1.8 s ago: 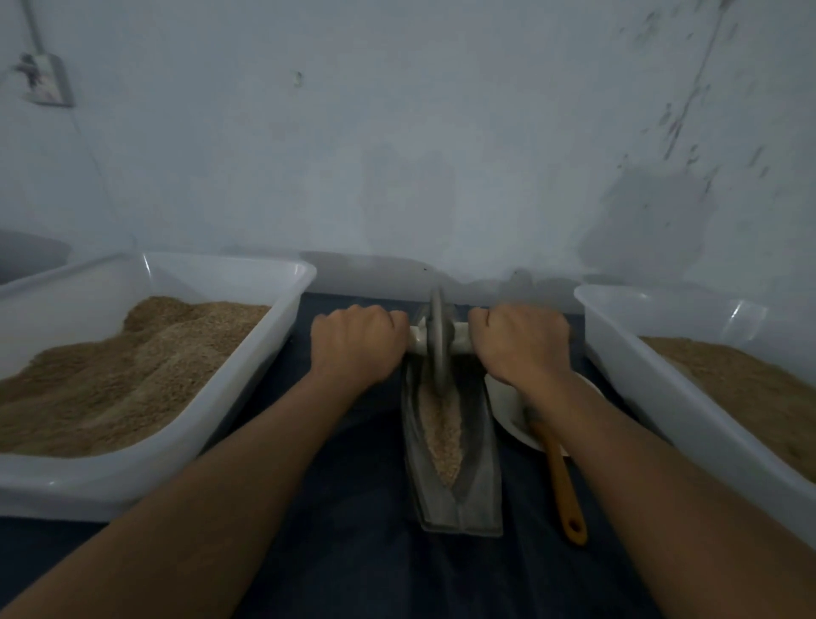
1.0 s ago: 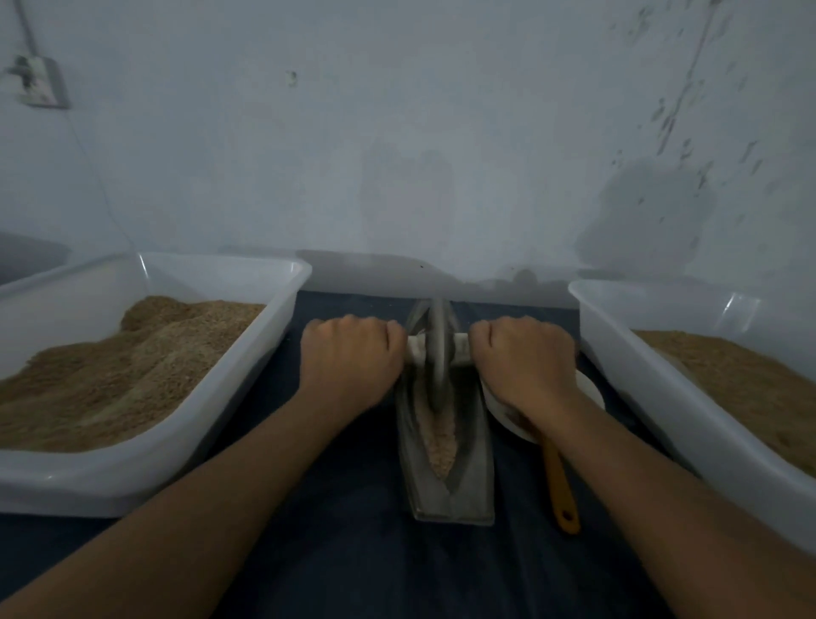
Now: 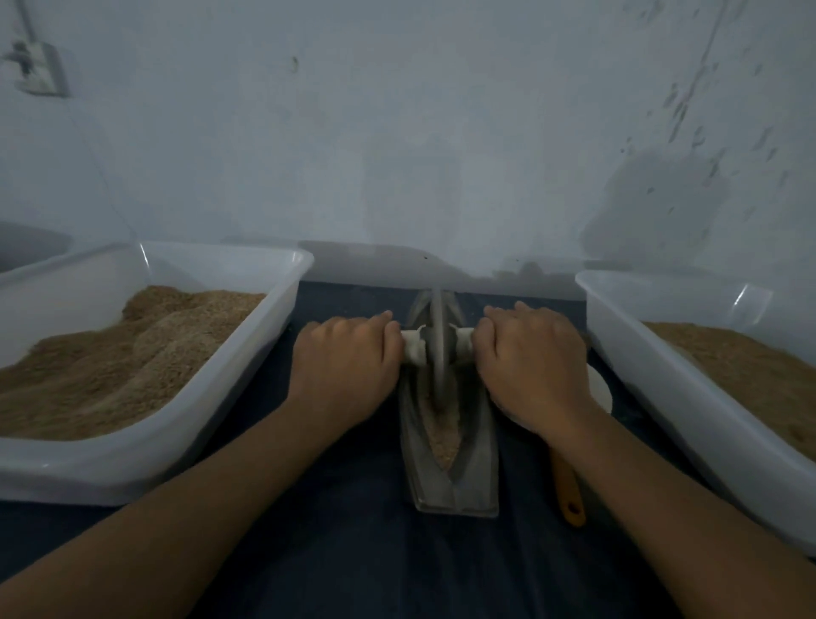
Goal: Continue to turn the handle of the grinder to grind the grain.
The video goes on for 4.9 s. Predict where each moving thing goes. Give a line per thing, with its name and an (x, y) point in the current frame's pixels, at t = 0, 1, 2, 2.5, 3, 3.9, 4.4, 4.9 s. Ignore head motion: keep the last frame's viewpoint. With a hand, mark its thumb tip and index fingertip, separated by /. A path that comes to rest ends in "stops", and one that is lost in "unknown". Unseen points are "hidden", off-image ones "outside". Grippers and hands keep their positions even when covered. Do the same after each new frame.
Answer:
metal grinding wheel with white handles: (439, 346) (445, 360) (439, 360) (436, 324) (439, 346) (448, 329) (441, 369) (439, 328)
left hand: (386, 331)/(379, 337) (393, 334)/(387, 345) (386, 342)/(387, 341) (387, 313)/(380, 324) (387, 334)/(379, 351) (396, 306)/(390, 319) (391, 349)/(393, 327) (387, 309)/(377, 325)
right hand: (503, 322)/(497, 348) (501, 339)/(501, 348) (497, 332)/(502, 341) (483, 288)/(497, 327) (501, 318)/(504, 356) (498, 310)/(504, 338) (495, 347)/(494, 320) (487, 296)/(501, 336)

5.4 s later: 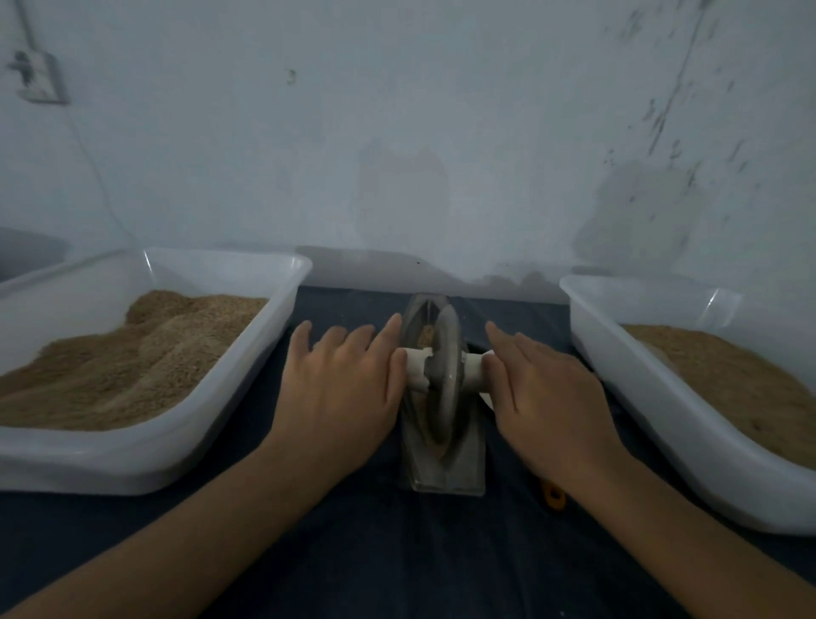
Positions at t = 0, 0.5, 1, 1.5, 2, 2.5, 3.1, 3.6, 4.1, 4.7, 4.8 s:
metal grinding wheel with white handles: (446, 370) (428, 329) (443, 364) (433, 340) (440, 347) (442, 352) (436, 350) (436, 351) (437, 338) (435, 352) (437, 339)
left hand: (394, 351)/(390, 318) (380, 318)/(372, 329) (395, 341)/(392, 321) (383, 331)/(370, 347) (388, 330)/(377, 348) (393, 337)/(379, 352) (386, 332)/(374, 351) (384, 334)/(373, 354) (386, 319)/(376, 333) (384, 341)/(373, 355) (384, 321)/(377, 334)
right hand: (494, 355)/(492, 326) (475, 299)/(489, 332) (493, 343)/(486, 328) (482, 316)/(490, 349) (489, 324)/(494, 346) (492, 325)/(482, 344) (489, 324)/(487, 350) (483, 326)/(480, 343) (485, 318)/(492, 346) (487, 326)/(490, 360) (484, 320)/(494, 349)

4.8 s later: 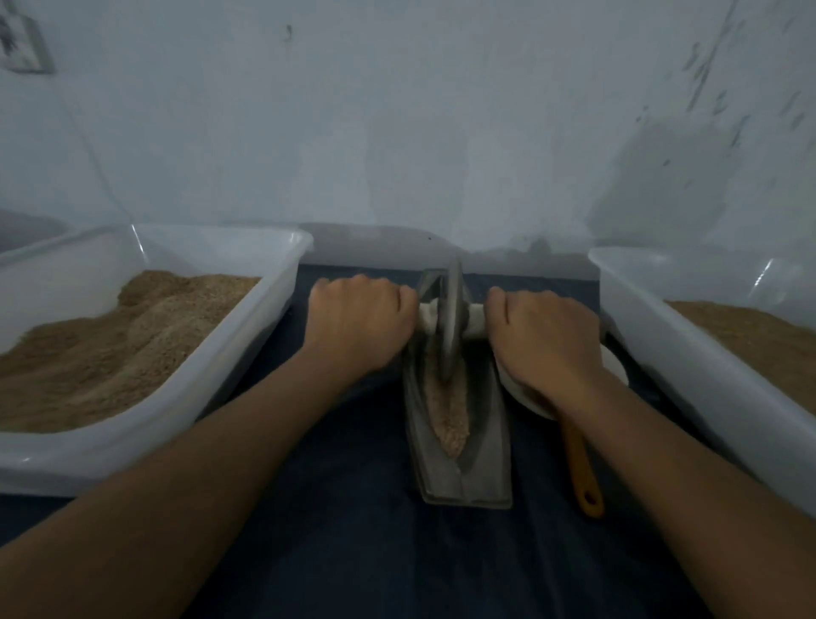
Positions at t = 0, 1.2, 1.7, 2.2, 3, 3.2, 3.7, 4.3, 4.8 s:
metal grinding wheel with white handles: (451, 319) (447, 310) (452, 347) (454, 322) (447, 355) (446, 343) (445, 316) (450, 348) (446, 314)
left hand: (391, 299)/(384, 314) (388, 293)/(381, 305) (392, 325)/(393, 318) (386, 305)/(380, 329) (382, 337)/(397, 343) (385, 324)/(384, 347) (386, 301)/(378, 313) (389, 333)/(386, 349) (390, 297)/(381, 311)
right hand: (506, 296)/(516, 329) (498, 275)/(510, 317) (506, 317)/(499, 309) (501, 298)/(507, 331) (505, 339)/(501, 315) (501, 315)/(494, 319) (499, 285)/(505, 323) (501, 329)/(492, 314) (494, 287)/(503, 324)

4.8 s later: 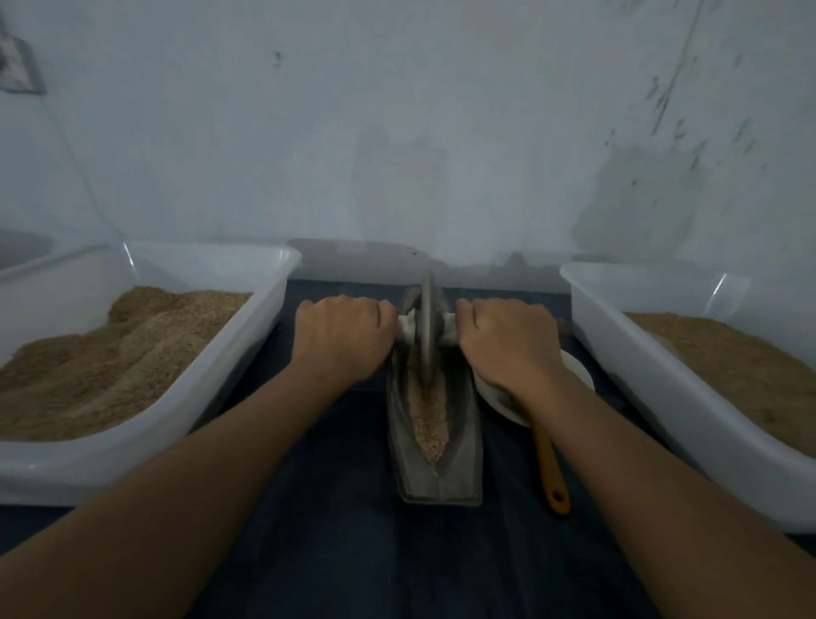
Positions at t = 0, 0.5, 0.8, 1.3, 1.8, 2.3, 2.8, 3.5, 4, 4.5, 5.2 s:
metal grinding wheel with white handles: (427, 328) (427, 368) (434, 334) (422, 340) (426, 355) (420, 319) (440, 359) (437, 319) (425, 363) (435, 324) (442, 365)
left hand: (375, 313)/(366, 326) (366, 363)/(367, 363) (374, 320)/(365, 335) (372, 338)/(361, 352) (368, 340)/(360, 362) (376, 305)/(362, 320) (387, 333)/(366, 360) (392, 294)/(373, 319) (368, 348)/(364, 369) (376, 300)/(369, 327) (380, 349)/(371, 368)
right hand: (471, 303)/(480, 337) (477, 343)/(465, 338) (472, 305)/(475, 341) (464, 312)/(469, 342) (470, 337)/(468, 330) (456, 286)/(476, 330) (483, 349)/(494, 374) (468, 295)/(479, 340) (477, 356)/(488, 372) (471, 307)/(474, 335) (484, 363)/(481, 369)

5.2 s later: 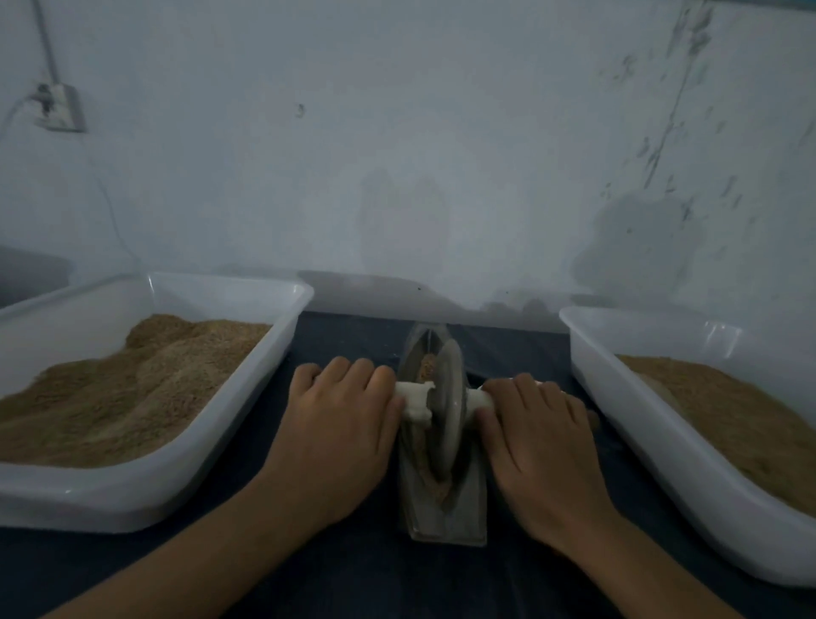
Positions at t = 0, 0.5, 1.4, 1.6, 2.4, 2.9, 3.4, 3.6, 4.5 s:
metal grinding wheel with white handles: (447, 405) (438, 353) (435, 382) (430, 353) (440, 403) (435, 351) (437, 397) (439, 406) (436, 397)
left hand: (389, 387)/(379, 405) (380, 335)/(378, 351) (400, 364)/(375, 385) (382, 336)/(373, 350) (383, 398)/(372, 406) (371, 329)/(369, 352) (384, 375)/(371, 394) (381, 397)/(370, 407) (379, 386)/(372, 400)
right hand: (488, 404)/(484, 410) (470, 328)/(479, 364) (468, 374)/(482, 390) (459, 325)/(483, 367) (488, 397)/(490, 400) (478, 332)/(488, 361) (492, 385)/(494, 401) (494, 399)/(495, 405) (488, 387)/(490, 399)

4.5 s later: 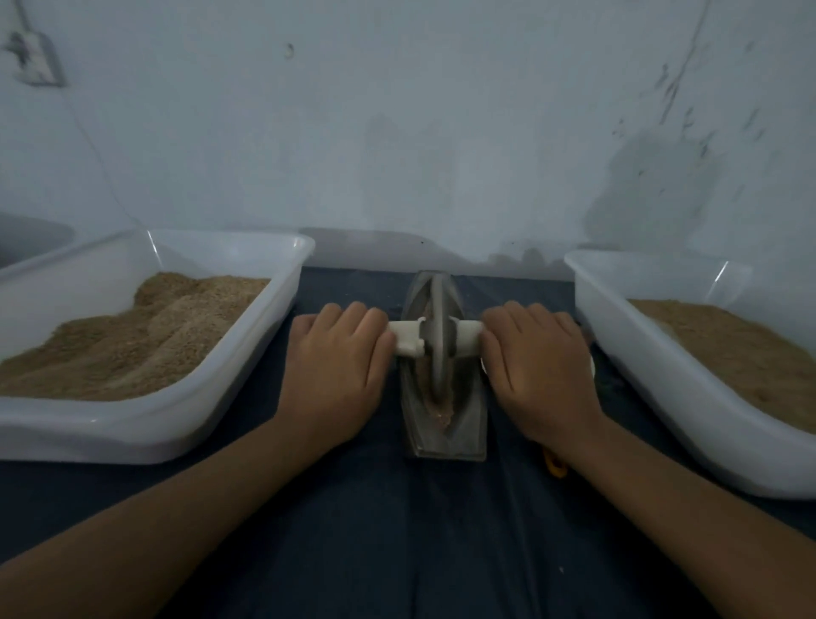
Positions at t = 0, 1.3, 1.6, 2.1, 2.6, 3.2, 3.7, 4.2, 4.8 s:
metal grinding wheel with white handles: (439, 337) (444, 339) (439, 304) (436, 321) (439, 326) (448, 348) (443, 311) (437, 302) (438, 326)
left hand: (383, 327)/(377, 342) (390, 329)/(378, 340) (376, 287)/(374, 310) (382, 301)/(375, 332) (389, 304)/(384, 330) (392, 332)/(394, 320) (393, 285)/(389, 299) (400, 271)/(386, 285) (393, 300)/(386, 320)
right hand: (490, 325)/(493, 338) (494, 333)/(496, 340) (483, 283)/(495, 317) (486, 300)/(488, 331) (486, 310)/(484, 325) (501, 334)/(486, 333) (484, 292)/(491, 311) (476, 270)/(485, 300) (482, 289)/(490, 331)

